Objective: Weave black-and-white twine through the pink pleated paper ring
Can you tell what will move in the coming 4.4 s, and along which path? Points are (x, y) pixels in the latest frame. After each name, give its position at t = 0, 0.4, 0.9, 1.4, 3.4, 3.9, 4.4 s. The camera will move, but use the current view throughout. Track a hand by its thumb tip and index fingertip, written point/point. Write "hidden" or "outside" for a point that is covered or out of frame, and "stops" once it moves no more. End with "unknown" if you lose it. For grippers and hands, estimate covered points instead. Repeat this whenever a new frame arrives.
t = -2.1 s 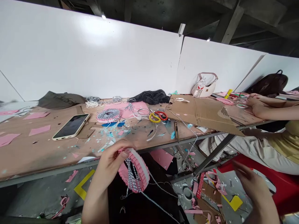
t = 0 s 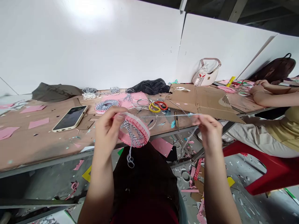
pink pleated paper ring: (134, 130) (136, 137) (141, 147) (138, 151) (131, 149) (133, 149) (131, 150)
black-and-white twine strand: (173, 116) (187, 148) (163, 136) (180, 135) (161, 105) (156, 113) (162, 92)
left hand: (121, 113)/(129, 114) (130, 116)/(136, 119) (139, 125)/(142, 127) (140, 128)/(143, 133) (124, 126)/(121, 142) (126, 126)/(133, 131) (122, 127)/(133, 129)
right hand: (200, 116)/(196, 117) (232, 140)/(232, 142) (172, 136)/(167, 138) (207, 132)/(204, 131) (162, 95)/(163, 93) (158, 93)/(159, 91) (158, 80)/(159, 79)

